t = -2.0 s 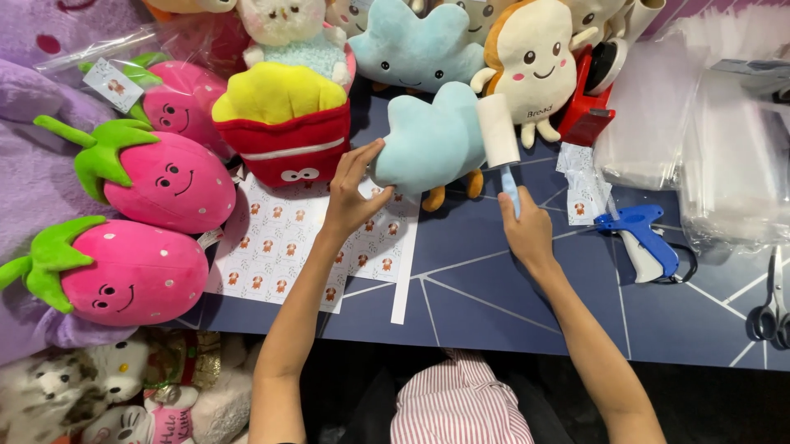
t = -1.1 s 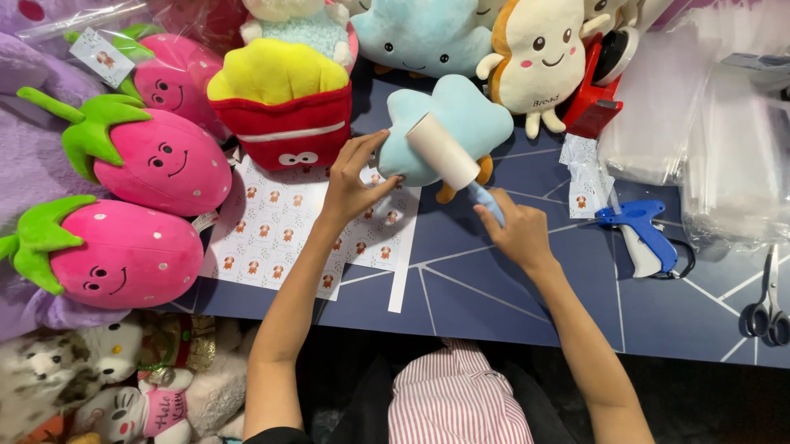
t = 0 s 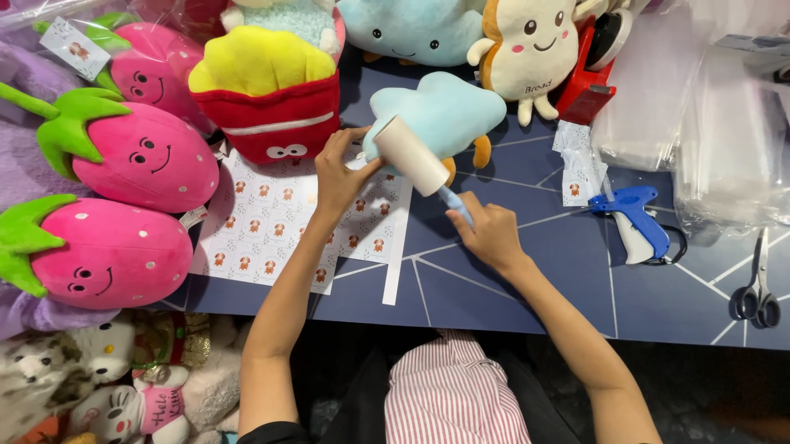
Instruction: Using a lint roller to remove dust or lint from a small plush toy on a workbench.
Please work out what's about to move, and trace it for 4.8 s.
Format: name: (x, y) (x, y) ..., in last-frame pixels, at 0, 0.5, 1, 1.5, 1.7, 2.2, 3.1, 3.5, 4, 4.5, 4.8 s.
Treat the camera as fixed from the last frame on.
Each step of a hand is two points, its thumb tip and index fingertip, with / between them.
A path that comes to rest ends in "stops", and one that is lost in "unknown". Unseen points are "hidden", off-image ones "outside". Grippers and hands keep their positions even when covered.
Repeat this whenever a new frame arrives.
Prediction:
light blue cloud plush with orange feet: (436, 118) (417, 126) (421, 122) (419, 122) (424, 118) (422, 121) (426, 120) (419, 122) (426, 119) (420, 117) (428, 118)
lint roller with blue handle: (421, 166) (490, 125) (512, 118) (503, 121) (487, 126) (508, 120) (458, 141) (499, 119) (521, 117) (499, 120) (467, 135)
left hand: (395, 157)/(371, 131) (385, 146)/(364, 133) (377, 139)/(360, 133) (375, 138)/(359, 133) (377, 139)/(360, 134) (384, 144)/(362, 132) (381, 139)/(360, 127) (371, 132)/(356, 126) (370, 132)/(354, 125) (372, 135)/(353, 129) (376, 137)/(355, 129)
right hand: (448, 213)/(461, 208) (489, 183)/(498, 188) (506, 171)/(507, 186) (502, 175)/(504, 186) (488, 184)/(494, 189) (500, 173)/(495, 186) (471, 191)/(485, 188) (497, 173)/(498, 180) (509, 167)/(502, 178) (496, 176)/(503, 181) (471, 192)/(487, 185)

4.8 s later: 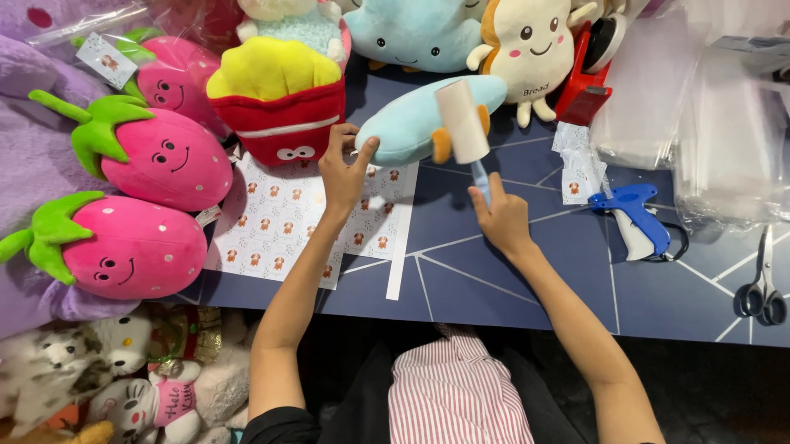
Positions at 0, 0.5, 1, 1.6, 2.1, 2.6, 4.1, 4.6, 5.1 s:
lint roller with blue handle: (467, 137) (470, 135) (454, 147) (444, 158) (452, 150) (447, 153) (466, 138) (479, 126) (494, 121)
left hand: (378, 137)/(358, 131) (388, 160)/(379, 123) (392, 158)/(379, 128) (394, 159)/(375, 124) (401, 161)/(364, 132) (405, 162)/(367, 137) (395, 161)/(375, 129) stops
right hand: (470, 191)/(487, 184) (472, 188)/(482, 191) (464, 194)/(479, 200) (459, 203)/(473, 203) (461, 203)/(475, 201) (455, 205)/(471, 204) (472, 189)/(479, 196) (484, 177)/(495, 188) (495, 174)/(498, 177)

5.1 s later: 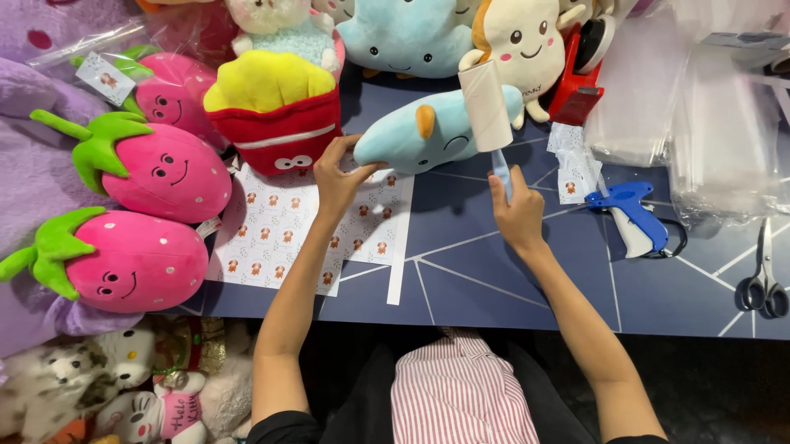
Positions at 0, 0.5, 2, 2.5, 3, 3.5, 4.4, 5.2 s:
light blue cloud plush with orange feet: (432, 130) (423, 125) (418, 120) (413, 119) (413, 121) (421, 122) (413, 121) (430, 120)
lint roller with blue handle: (489, 123) (495, 122) (511, 116) (492, 123) (490, 122) (463, 141) (480, 130) (427, 172)
left hand: (388, 162)/(366, 139) (380, 164)/(371, 140) (371, 158)/(357, 135) (374, 159)/(358, 134) (377, 160)/(363, 134) (385, 162)/(380, 132) (392, 165)/(366, 123) (396, 176)/(378, 127)
right hand: (491, 176)/(495, 179) (495, 177)/(495, 184) (508, 162)/(503, 176) (494, 169)/(499, 182) (493, 169)/(494, 177) (474, 186)/(484, 192) (486, 178)/(491, 189) (450, 211)/(465, 211)

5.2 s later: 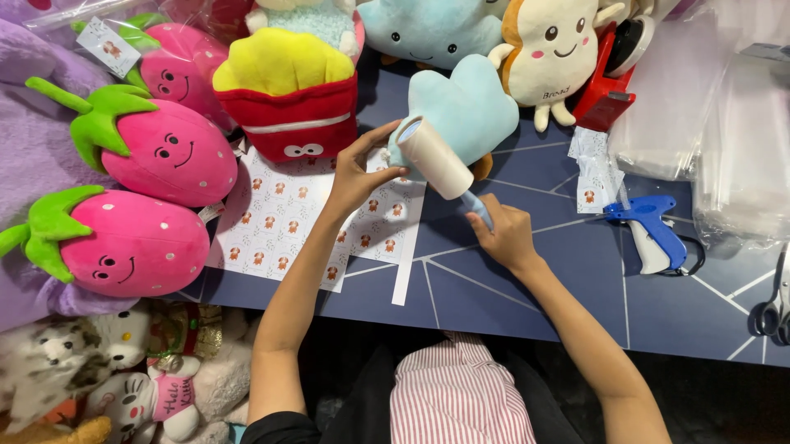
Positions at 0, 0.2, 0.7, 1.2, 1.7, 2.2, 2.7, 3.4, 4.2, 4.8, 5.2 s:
light blue cloud plush with orange feet: (456, 117) (449, 119) (422, 107) (434, 101) (439, 109) (443, 106) (441, 102) (444, 97) (444, 97) (446, 104) (441, 107)
lint roller with blue handle: (444, 170) (473, 142) (453, 159) (450, 168) (454, 162) (445, 161) (444, 164) (454, 161) (460, 151) (469, 145) (485, 137)
left hand: (414, 174)/(399, 121) (411, 168)/(393, 115) (405, 162)/(390, 132) (420, 172)/(404, 136) (416, 164)/(400, 132) (408, 152)/(387, 119) (399, 145)/(389, 117) (401, 150)/(390, 120) (404, 151)/(401, 125) (406, 158)/(404, 130) (399, 157)/(396, 129)
right hand: (465, 213)/(480, 214) (485, 195)/(493, 207) (469, 208)/(478, 213) (471, 214)/(480, 214) (468, 213)/(481, 214) (458, 212)/(472, 211) (458, 212)/(473, 212) (464, 209)/(478, 213) (466, 202)/(476, 208) (471, 199)/(481, 205) (482, 191)/(488, 198)

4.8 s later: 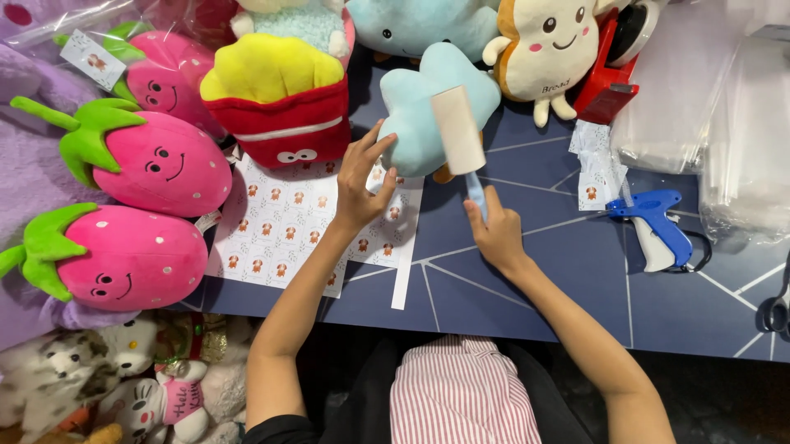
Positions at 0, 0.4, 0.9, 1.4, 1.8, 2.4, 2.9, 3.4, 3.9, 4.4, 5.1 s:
light blue cloud plush with orange feet: (436, 110) (431, 112) (437, 107) (433, 113) (424, 115) (424, 116) (426, 121) (424, 131) (443, 125) (445, 121) (438, 117)
lint roller with blue handle: (463, 147) (479, 139) (439, 166) (425, 177) (475, 139) (471, 141) (496, 132) (503, 133) (495, 133) (453, 153) (464, 148)
left hand: (397, 165)/(394, 138) (391, 165)/(385, 137) (397, 163)/(388, 134) (400, 159)/(386, 136) (382, 146)/(366, 126) (384, 151)/(357, 122) (400, 162)/(373, 127) (387, 170)/(369, 130) (395, 170)/(384, 126) (390, 170)/(384, 129) (382, 168)/(382, 129)
right hand: (466, 202)/(478, 208) (477, 195)/(485, 200) (452, 217)/(468, 214) (443, 230)/(458, 217) (470, 199)/(478, 199) (471, 199)/(482, 204) (493, 184)/(501, 194) (499, 185)/(507, 194) (495, 188)/(503, 195) (471, 202)/(486, 194) (478, 196)/(490, 199)

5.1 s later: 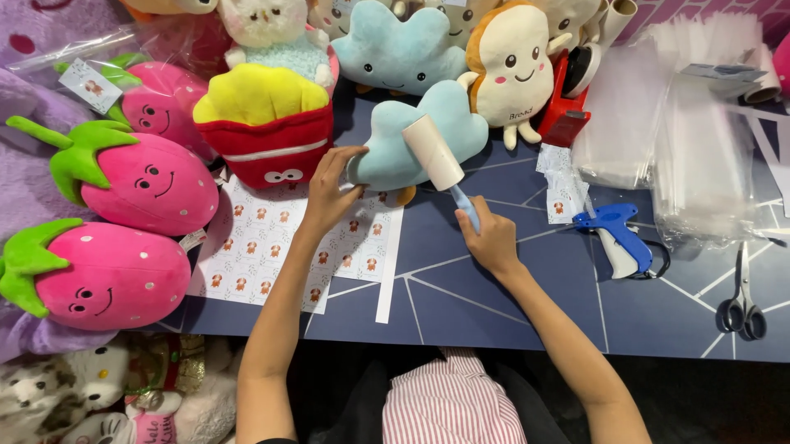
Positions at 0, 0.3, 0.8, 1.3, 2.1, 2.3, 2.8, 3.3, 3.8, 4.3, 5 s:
lint roller with blue handle: (442, 166) (452, 158) (440, 166) (439, 166) (458, 153) (437, 169) (445, 163) (430, 173) (451, 156) (460, 149) (472, 142)
left hand: (366, 185)/(366, 147) (361, 185)/(367, 147) (362, 187)/(367, 151) (364, 185)/(370, 151) (373, 183)/(379, 146) stops
right hand: (457, 211)/(468, 213) (464, 206)/(473, 212) (454, 211)/(466, 214) (453, 213)/(465, 216) (469, 201)/(475, 213) (457, 209)/(469, 212) (464, 204)/(473, 209) (453, 214)/(464, 207) (464, 202)/(475, 206) (469, 197)/(473, 201) (478, 189)/(478, 193)

